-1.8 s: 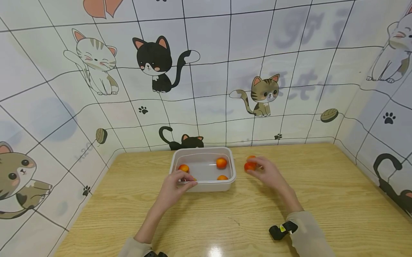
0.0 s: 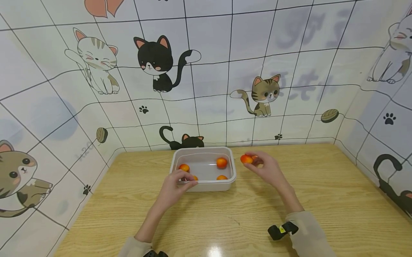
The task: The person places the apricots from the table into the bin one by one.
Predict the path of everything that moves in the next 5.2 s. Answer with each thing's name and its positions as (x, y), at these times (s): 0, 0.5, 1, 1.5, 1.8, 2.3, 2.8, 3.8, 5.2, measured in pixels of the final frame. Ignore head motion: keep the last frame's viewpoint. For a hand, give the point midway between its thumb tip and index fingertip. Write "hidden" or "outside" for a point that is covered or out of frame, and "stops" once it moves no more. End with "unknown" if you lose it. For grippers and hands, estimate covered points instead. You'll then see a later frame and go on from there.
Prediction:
orange-red apricot: (246, 159) (239, 157) (230, 160) (224, 171) stops
right hand: (248, 160) (240, 159) (231, 162) (230, 162) (232, 161) (237, 156) (244, 153) (254, 153) (256, 159)

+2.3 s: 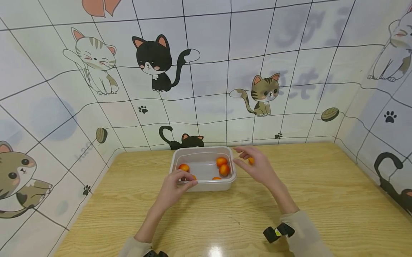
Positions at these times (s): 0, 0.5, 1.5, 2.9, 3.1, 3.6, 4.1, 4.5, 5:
orange-red apricot: (252, 161) (252, 161) (252, 161) (254, 160) (252, 158) (249, 156) (244, 153) (237, 154) (226, 158)
right hand: (237, 156) (243, 153) (254, 152) (256, 159) (255, 157) (250, 155) (246, 153) (239, 154) (229, 158)

